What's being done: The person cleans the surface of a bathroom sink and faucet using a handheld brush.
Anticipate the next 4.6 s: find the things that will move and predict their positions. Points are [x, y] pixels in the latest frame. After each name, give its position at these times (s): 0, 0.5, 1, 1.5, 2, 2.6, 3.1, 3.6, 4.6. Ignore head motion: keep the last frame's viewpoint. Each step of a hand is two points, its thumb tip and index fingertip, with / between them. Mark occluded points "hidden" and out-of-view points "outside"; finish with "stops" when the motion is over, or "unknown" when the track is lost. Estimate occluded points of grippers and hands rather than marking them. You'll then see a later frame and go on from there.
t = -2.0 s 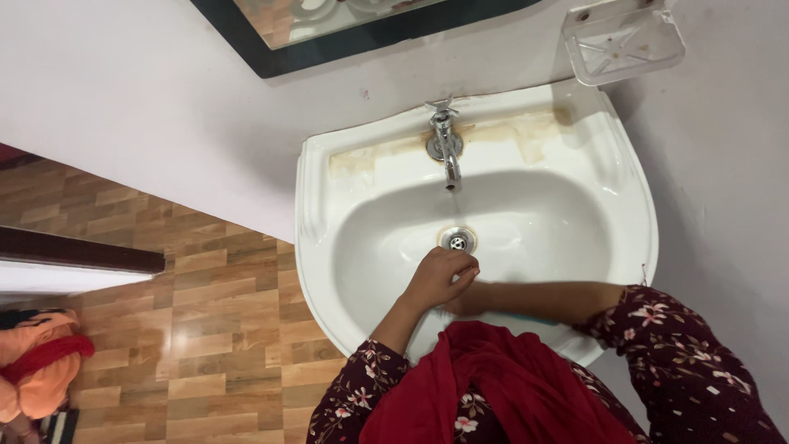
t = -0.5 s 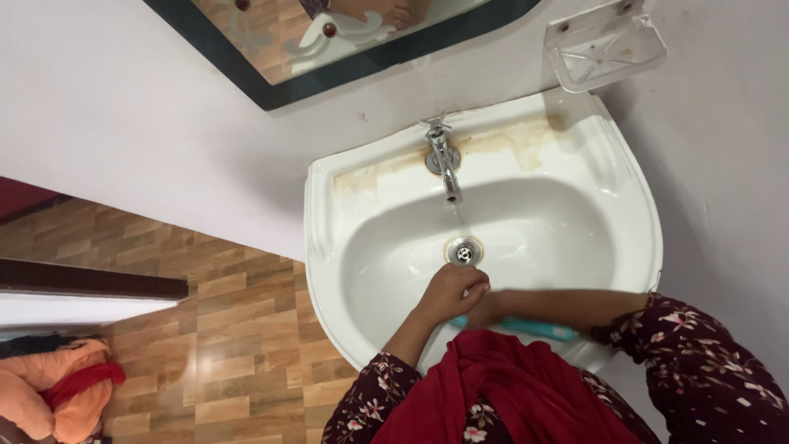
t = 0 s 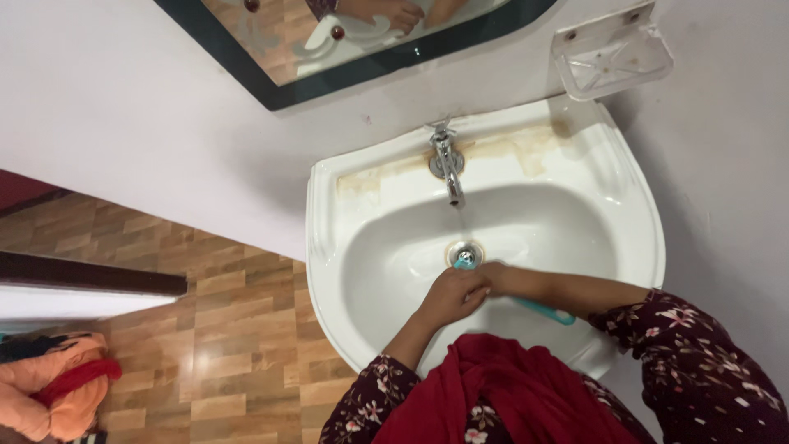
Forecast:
teal scrub brush: [515, 297] [514, 292] [516, 283] [516, 271] [514, 270] [519, 313] [514, 325] [511, 323] [519, 298]
right hand: [471, 290]/[467, 280] [473, 295]/[466, 283] [485, 273]/[468, 258] [488, 264]/[467, 245] [491, 262]/[465, 238] [472, 306]/[470, 294] [481, 316]/[460, 305] [480, 328]/[485, 317] [481, 297]/[474, 290]

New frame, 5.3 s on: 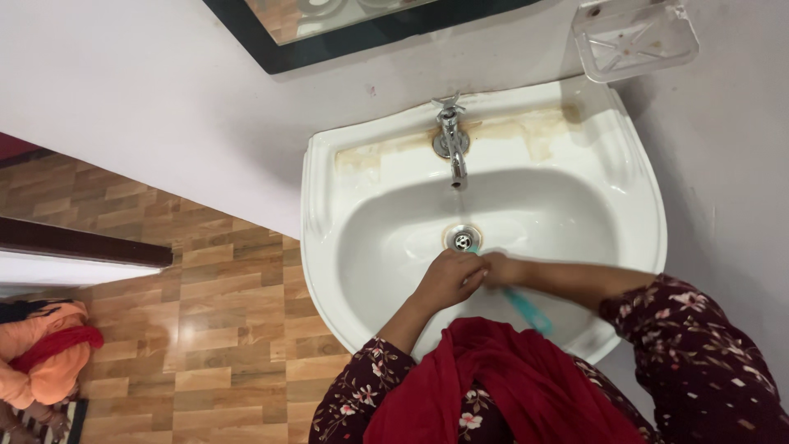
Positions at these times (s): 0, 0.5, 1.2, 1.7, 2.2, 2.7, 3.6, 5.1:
teal scrub brush: [512, 295] [508, 296] [511, 290] [513, 272] [515, 263] [515, 275] [508, 263] [511, 310]
left hand: [483, 273]/[485, 269] [481, 271]/[482, 267] [479, 268]/[483, 264] [462, 250]/[464, 244] [463, 249]/[465, 243] [465, 251]/[468, 245] [470, 255]/[473, 250] [475, 261]/[479, 243]
right hand: [471, 282]/[467, 276] [469, 276]/[464, 260] [481, 280]/[479, 264] [491, 255]/[477, 237] [491, 243]/[487, 220] [496, 275]/[473, 254] [485, 273]/[477, 255] [475, 326]/[464, 318]

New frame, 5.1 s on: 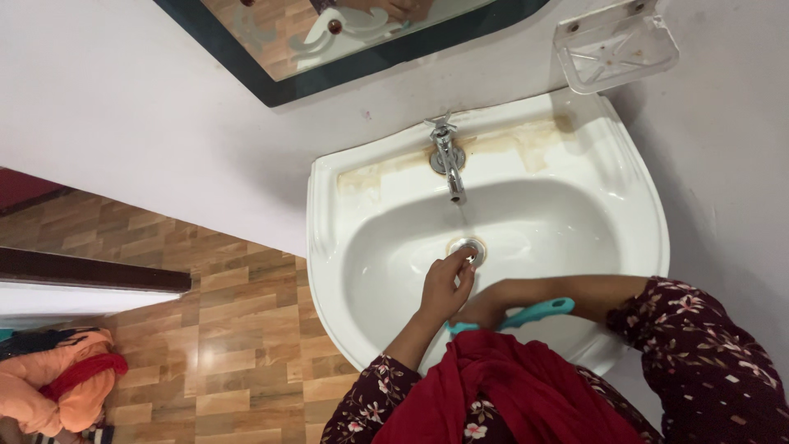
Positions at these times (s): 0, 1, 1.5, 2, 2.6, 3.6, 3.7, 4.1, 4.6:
teal scrub brush: [514, 317] [512, 308] [512, 287] [510, 275] [515, 263] [511, 259] [513, 276] [514, 277] [511, 266]
left hand: [472, 270]/[474, 252] [474, 273]/[479, 266] [477, 273]/[482, 267] [478, 275]/[481, 270] [479, 277]/[484, 274] [478, 270]/[482, 268] [480, 267]/[481, 261] [463, 265]/[468, 257] [466, 260]/[469, 253]
right hand: [479, 335]/[468, 328] [483, 296]/[482, 290] [485, 292]/[488, 288] [483, 276]/[476, 272] [489, 252]/[479, 237] [493, 256]/[473, 234] [481, 287]/[469, 273] [493, 261]/[472, 242] [493, 263]/[466, 244]

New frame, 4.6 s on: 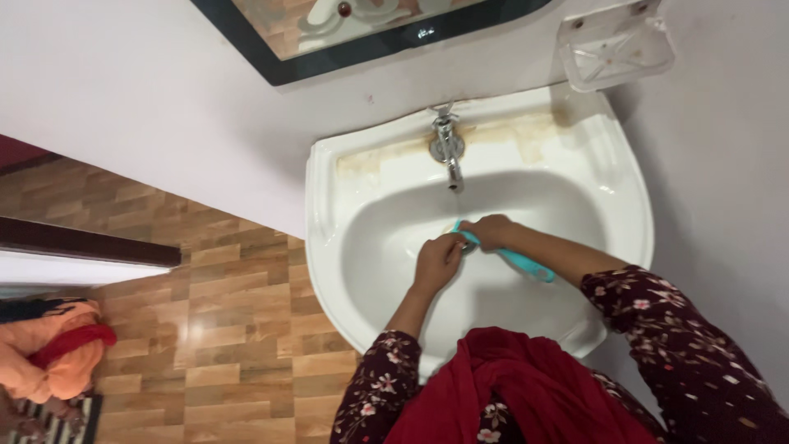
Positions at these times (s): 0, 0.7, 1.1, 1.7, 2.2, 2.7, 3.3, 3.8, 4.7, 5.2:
teal scrub brush: [504, 253] [492, 275] [491, 261] [479, 286] [478, 296] [478, 300] [465, 309] [470, 304] [462, 306] [469, 305]
left hand: [461, 245]/[465, 238] [467, 255]/[472, 249] [469, 267]/[473, 262] [469, 269]/[475, 263] [458, 267]/[465, 262] [459, 270]/[466, 266] [460, 273]/[465, 267] [462, 277]/[467, 271] [464, 286]/[469, 282] [447, 267]/[452, 261]
right hand: [487, 248]/[462, 228] [460, 260]/[452, 245] [460, 244]/[454, 230] [443, 260]/[439, 248] [438, 263]/[436, 253] [435, 262]/[435, 253] [432, 277]/[428, 264] [436, 277]/[430, 265] [433, 284]/[427, 273] [429, 286]/[424, 276]

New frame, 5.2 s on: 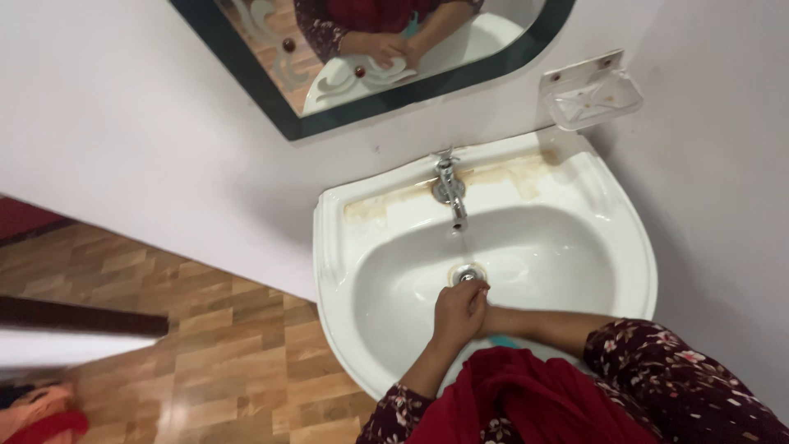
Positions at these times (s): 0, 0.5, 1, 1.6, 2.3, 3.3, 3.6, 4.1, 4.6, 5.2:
teal scrub brush: [497, 339] [500, 327] [505, 316] [498, 324] [498, 313] [498, 323] [492, 319] [480, 315] [497, 317] [499, 311]
left hand: [484, 294]/[487, 288] [495, 297]/[497, 293] [502, 304]/[504, 299] [501, 301]/[503, 297] [498, 299]/[500, 295] [508, 318]/[516, 310] [524, 344]/[531, 328] [523, 321]/[527, 322] [540, 344]/[528, 346] [542, 350]/[531, 352]
right hand: [454, 323]/[447, 314] [460, 302]/[455, 293] [465, 300]/[461, 288] [461, 306]/[458, 290] [470, 306]/[470, 289] [477, 321]/[474, 320] [478, 306]/[475, 297] [479, 315]/[480, 308] [489, 310]/[483, 303] [487, 301]/[481, 289]

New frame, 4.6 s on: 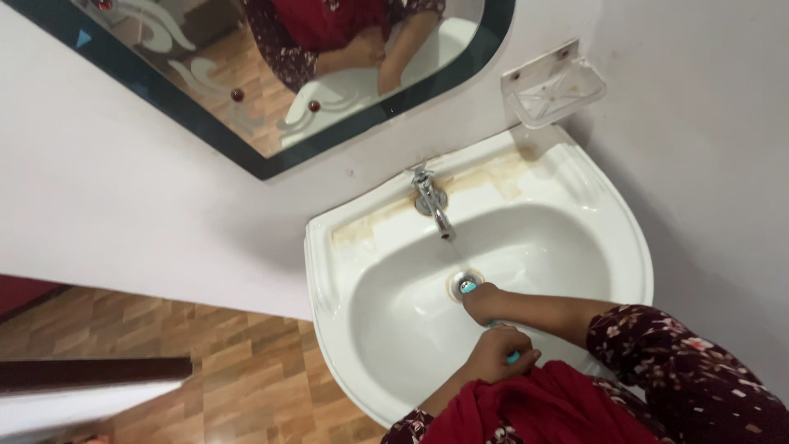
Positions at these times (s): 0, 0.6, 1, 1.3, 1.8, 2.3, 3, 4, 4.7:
teal scrub brush: [491, 323] [493, 316] [490, 312] [476, 308] [493, 313] [489, 333] [487, 328] [483, 317] [471, 316]
left hand: [531, 352]/[520, 355] [537, 354]/[527, 358] [538, 344]/[527, 355] [541, 347]/[532, 351] [543, 344]/[527, 356] [552, 367]/[536, 374] [538, 372]/[524, 368] [547, 350]/[528, 359] [524, 358]/[506, 358]
right hand: [485, 314]/[478, 307] [482, 305]/[475, 294] [484, 316]/[482, 309] [477, 316]/[457, 286] [485, 317]/[488, 314] [489, 332]/[482, 324] [474, 320]/[462, 303] [470, 308]/[466, 305] [470, 320]/[460, 320]

